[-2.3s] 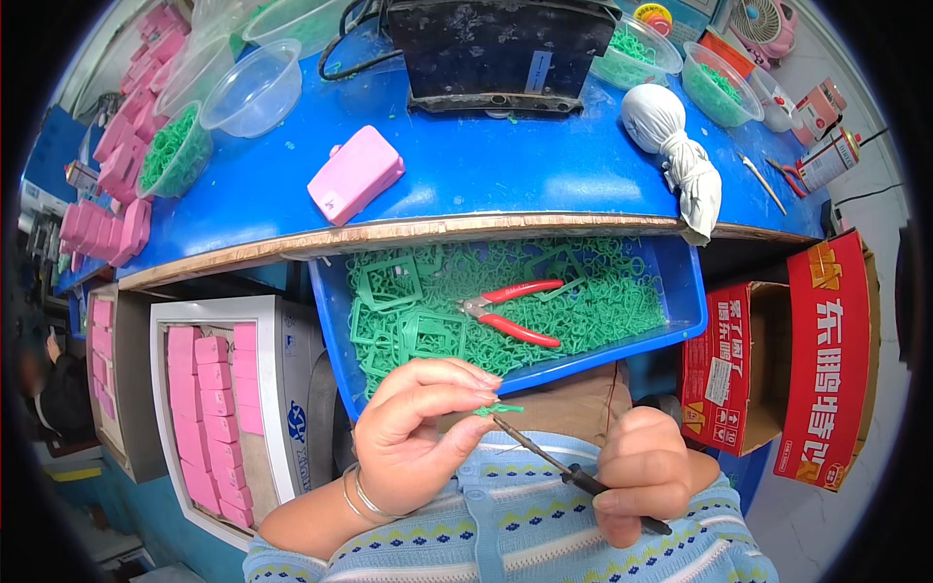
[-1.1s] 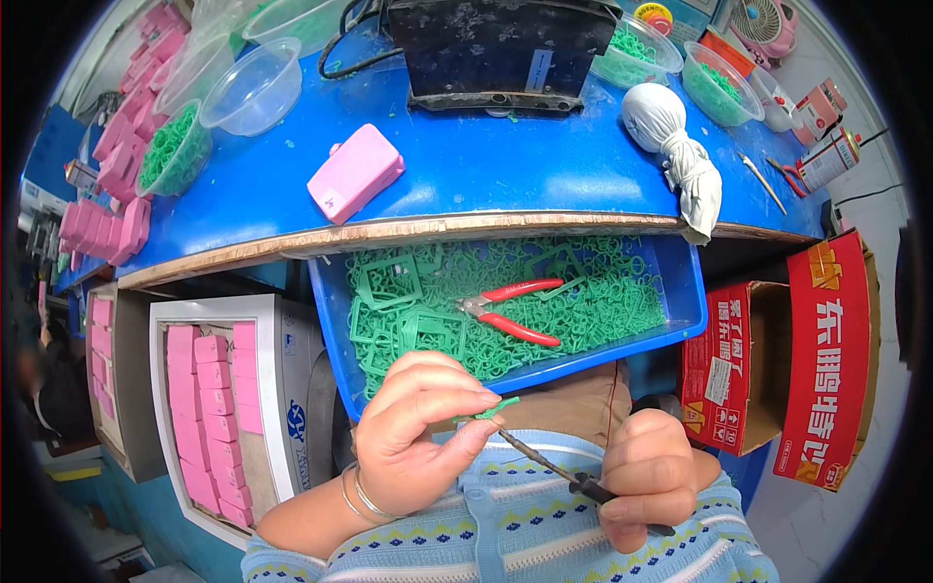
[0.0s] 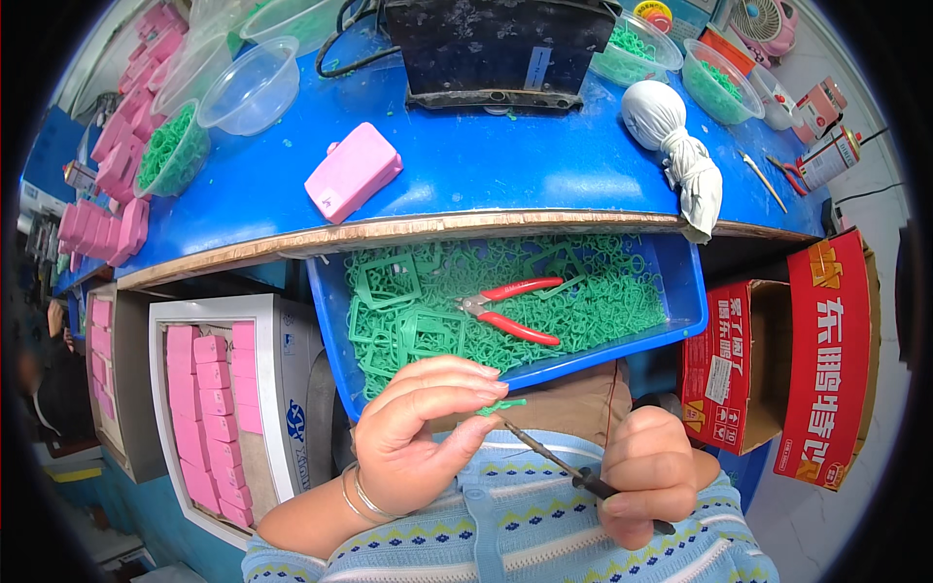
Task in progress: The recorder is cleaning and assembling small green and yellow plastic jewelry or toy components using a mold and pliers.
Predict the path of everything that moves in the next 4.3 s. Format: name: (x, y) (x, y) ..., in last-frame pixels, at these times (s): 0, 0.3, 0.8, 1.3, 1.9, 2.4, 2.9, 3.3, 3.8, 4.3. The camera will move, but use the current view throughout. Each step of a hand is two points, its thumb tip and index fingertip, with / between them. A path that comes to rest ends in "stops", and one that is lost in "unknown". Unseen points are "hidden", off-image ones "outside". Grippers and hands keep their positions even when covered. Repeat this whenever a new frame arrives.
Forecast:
small green molded piece: (500, 407) (498, 407) (493, 407) (494, 407) (494, 408) hidden hidden hidden (507, 417) (527, 428)
black-handled scraping tool: (586, 480) (591, 477) (587, 480) (583, 477) (587, 479) (584, 477) (582, 476) (587, 440) (591, 395) (561, 399)
right hand: (616, 530)/(613, 498) (637, 527)/(621, 494) (628, 524)/(617, 498) (620, 518)/(614, 497) (630, 520)/(609, 499) stops

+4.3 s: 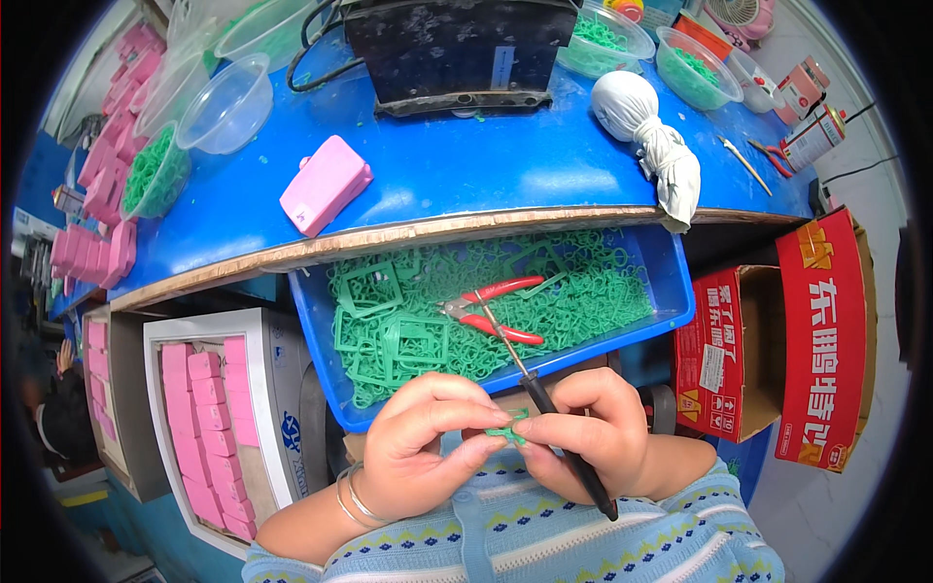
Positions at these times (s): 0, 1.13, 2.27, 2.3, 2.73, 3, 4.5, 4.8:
small green molded piece: (509, 430) (493, 410) (486, 406) (486, 406) (485, 405) (485, 405) hidden hidden
black-handled scraping tool: (541, 399) (574, 466) (570, 480) stops
left hand: (497, 444)/(501, 416) (478, 422)/(473, 399) (470, 420)/(466, 399) (470, 420)/(467, 399) (470, 422)/(468, 399) (477, 424)/(467, 396) unknown
right hand: (518, 447)/(520, 426) (571, 531)/(572, 490) (596, 518)/(574, 507) stops

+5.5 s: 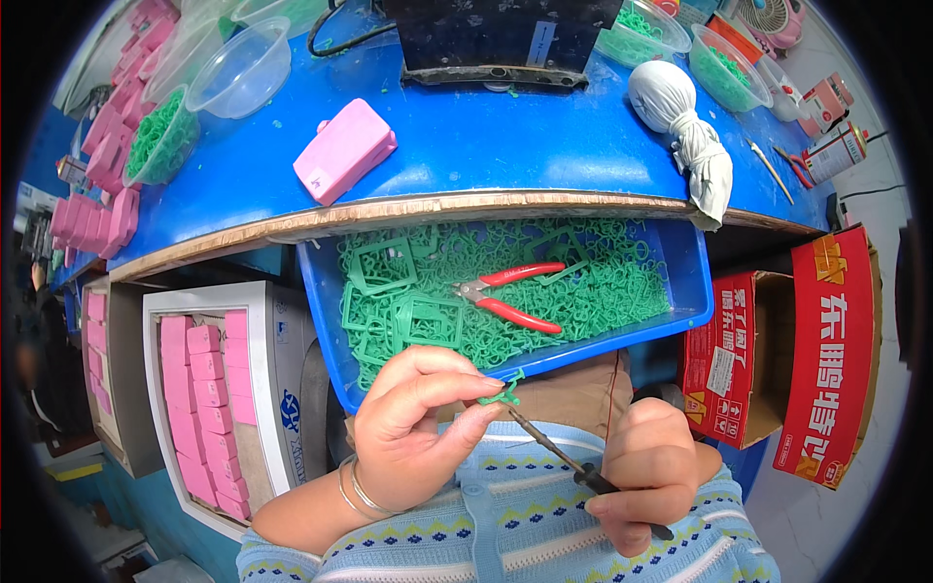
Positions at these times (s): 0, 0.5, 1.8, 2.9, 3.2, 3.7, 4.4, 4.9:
small green molded piece: hidden hidden (493, 391) (516, 410) (504, 394) (497, 385) (473, 367) (472, 395)
black-handled scraping tool: (589, 475) (585, 472) (566, 349) (536, 371) (540, 372) (547, 371) (609, 417) (608, 421)
right hand: (612, 526)/(594, 503) (610, 521)/(592, 500) (542, 402)/(529, 375) (510, 403)/(504, 391) (512, 406)/(514, 394) (518, 407)/(524, 398) (589, 465)/(584, 450) (616, 493)/(584, 458)

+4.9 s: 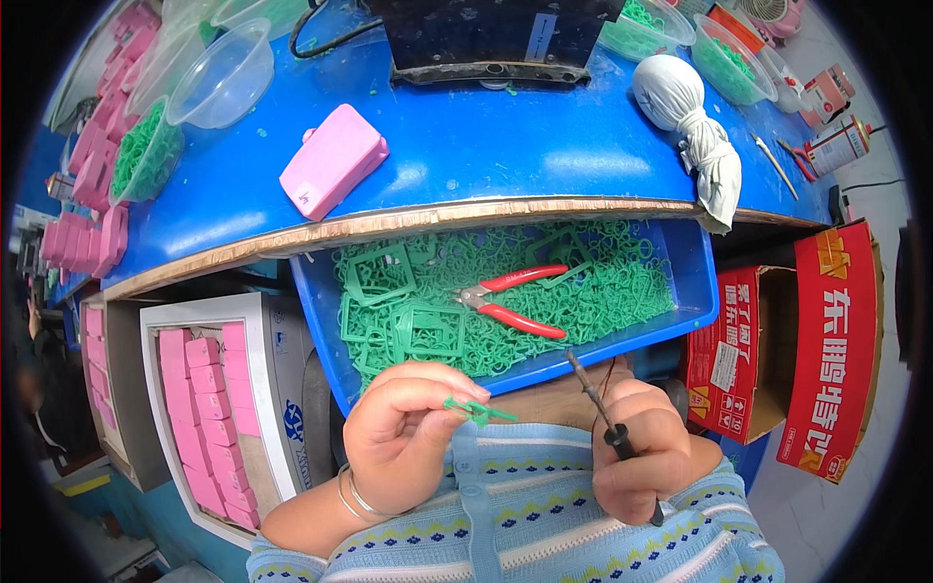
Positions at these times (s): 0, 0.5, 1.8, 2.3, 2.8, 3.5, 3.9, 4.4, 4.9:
small green molded piece: (478, 412) (501, 432) (520, 416) (520, 415) (519, 413) (496, 385) (499, 386) (499, 401) (491, 395)
black-handled scraping tool: (617, 436) (559, 387) (555, 379) (555, 378) (553, 378) (556, 380) (563, 379) (561, 379) (555, 370)
left hand: (459, 413)/(457, 397) (483, 433)/(478, 417) unknown
right hand: (624, 507)/(592, 473) (515, 436)/(527, 407) (520, 421)/(514, 381) (519, 420)/(514, 383) (516, 418)/(513, 381) (513, 415)/(527, 391) (518, 414)/(534, 395) (519, 423)/(532, 401) (516, 410)/(528, 389)

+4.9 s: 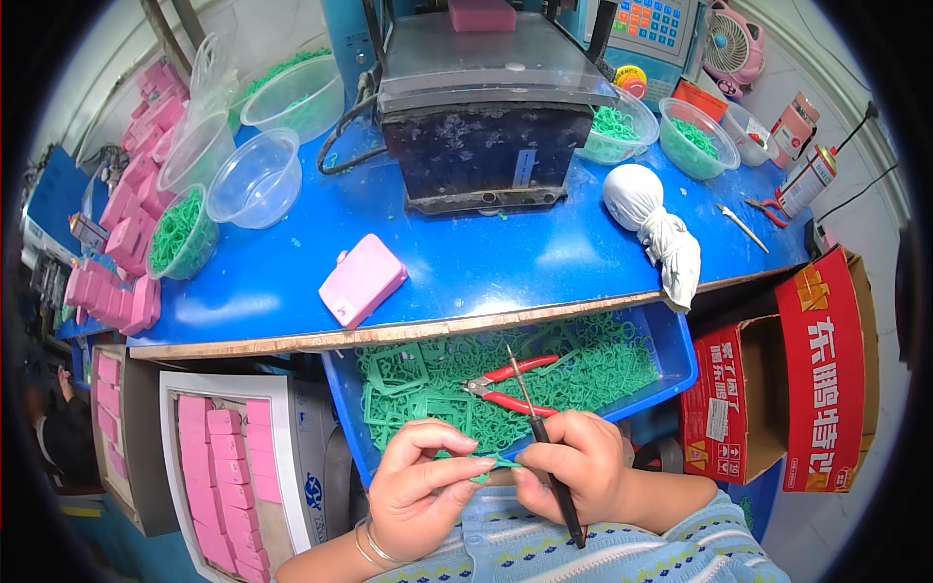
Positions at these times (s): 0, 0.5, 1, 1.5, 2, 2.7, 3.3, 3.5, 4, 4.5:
small green molded piece: (493, 463) (501, 454) (501, 438) (493, 449) (489, 446) (477, 457) (484, 431) (428, 431) hidden hidden
black-handled scraping tool: (544, 442) (544, 441) (541, 409) (526, 431) (529, 437) (516, 431) (565, 417) (710, 375) (789, 225) (752, 212)
left hand: (480, 479)/(487, 461) (492, 470)/(500, 449) (494, 449)/(487, 438) (463, 442)/(462, 427) (466, 458)/(459, 446) (465, 466)/(461, 449) (454, 441)/(449, 438) (420, 431)/(425, 428) (452, 423)/(455, 424) (458, 416)/(461, 415)
right hand: (514, 475)/(522, 457) (516, 460)/(519, 445) (508, 452)/(514, 411) (499, 464)/(507, 435) (502, 450)/(500, 429) (488, 470)/(494, 442) (514, 448)/(519, 414) (651, 369)/(670, 341) (782, 243)/(783, 225) (749, 227)/(757, 221)

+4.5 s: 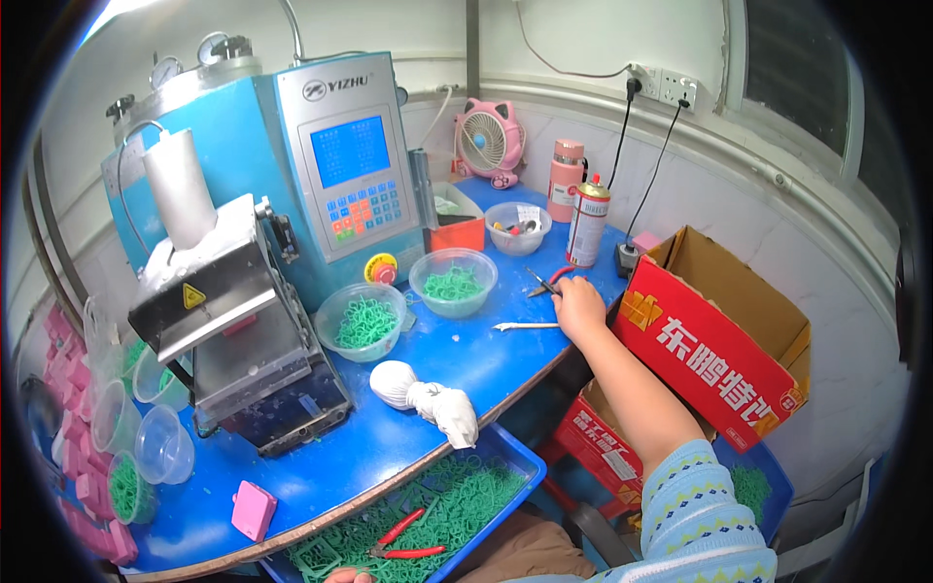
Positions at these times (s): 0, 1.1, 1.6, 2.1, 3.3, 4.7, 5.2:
black-handled scraping tool: (547, 286) (489, 356) stops
left hand: (363, 573)/(365, 572) outside outside stops
right hand: (553, 297)/(558, 287) outside/(389, 582) outside/(387, 581) outside/(392, 580) stops

